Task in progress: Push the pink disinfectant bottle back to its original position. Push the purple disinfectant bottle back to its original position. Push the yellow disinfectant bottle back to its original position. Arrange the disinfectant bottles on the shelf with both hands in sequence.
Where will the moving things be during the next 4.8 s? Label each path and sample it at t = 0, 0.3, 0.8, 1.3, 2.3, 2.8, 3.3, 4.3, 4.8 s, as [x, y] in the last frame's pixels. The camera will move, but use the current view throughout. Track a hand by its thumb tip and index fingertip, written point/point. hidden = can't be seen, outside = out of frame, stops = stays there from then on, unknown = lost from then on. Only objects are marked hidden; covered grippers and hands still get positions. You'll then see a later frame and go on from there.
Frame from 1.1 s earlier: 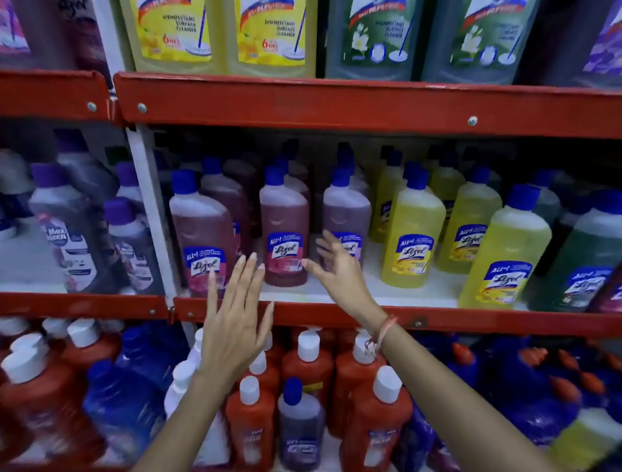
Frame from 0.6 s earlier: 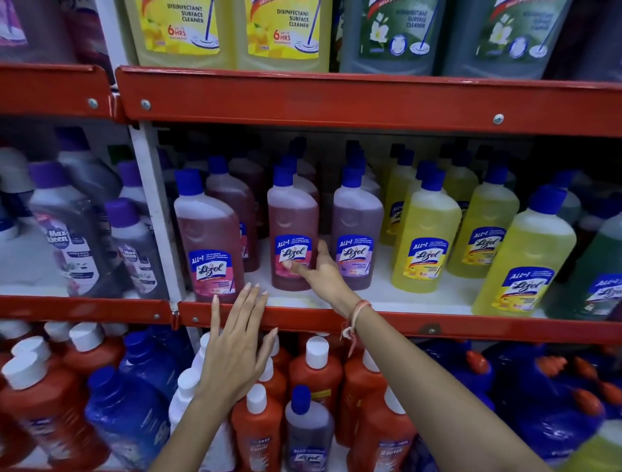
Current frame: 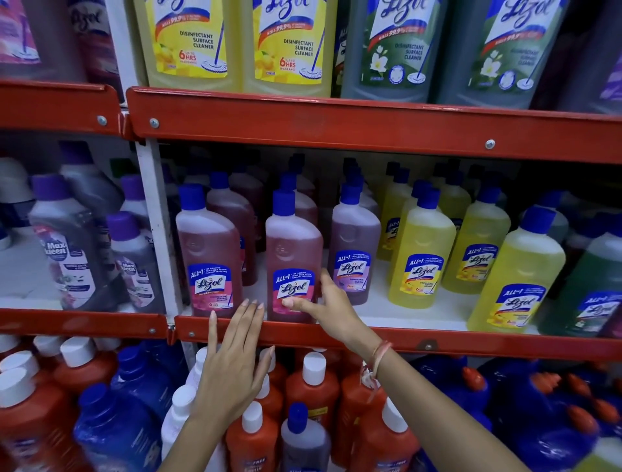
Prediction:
purple Lizol disinfectant bottle: [354, 247] [354, 247] [352, 248] [357, 256] [359, 264] stops
yellow Lizol disinfectant bottle: [424, 251] [424, 251] [424, 251] [424, 251] [424, 251] [424, 254] [423, 268] stops
left hand: [270, 348]/[261, 307] [270, 348]/[261, 308] [272, 349]/[261, 308] [272, 349]/[262, 309] [274, 348]/[260, 310] [274, 348]/[262, 310] [275, 349]/[260, 310] [253, 286]/[268, 270] [232, 284]/[259, 268]
right hand: [284, 302]/[303, 276] [290, 303]/[307, 276] [343, 270]/[366, 245] [350, 276]/[354, 260] [426, 263]/[451, 256] [418, 262]/[433, 255] [417, 287]/[423, 278] [314, 274]/[301, 273] [324, 284]/[308, 276]

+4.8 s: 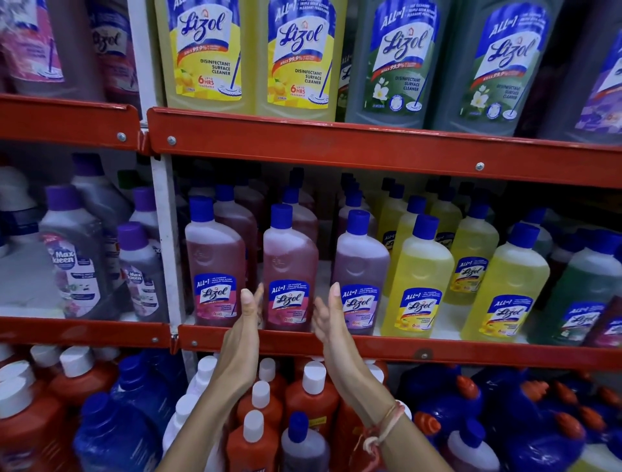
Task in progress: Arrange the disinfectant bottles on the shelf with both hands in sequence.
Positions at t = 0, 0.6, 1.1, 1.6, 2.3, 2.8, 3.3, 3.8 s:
purple Lizol disinfectant bottle: [360, 274] [360, 274] [360, 274] [362, 273] [371, 274] stops
yellow Lizol disinfectant bottle: [420, 279] [420, 279] [420, 279] [420, 279] [420, 279] [422, 278] [439, 280] [438, 281]
left hand: [243, 293]/[265, 278] [245, 296]/[270, 285] [320, 301]/[322, 294] [329, 298]/[344, 300] [333, 294]/[342, 296] [420, 314]/[412, 301] [428, 298]/[444, 311] [424, 301]/[436, 314]
right hand: [328, 294]/[310, 286] [337, 295]/[314, 291] [382, 300]/[368, 296] [393, 301]/[365, 300] [400, 305]/[375, 313] [451, 304]/[430, 297] [473, 301]/[446, 296] [481, 303]/[453, 297]

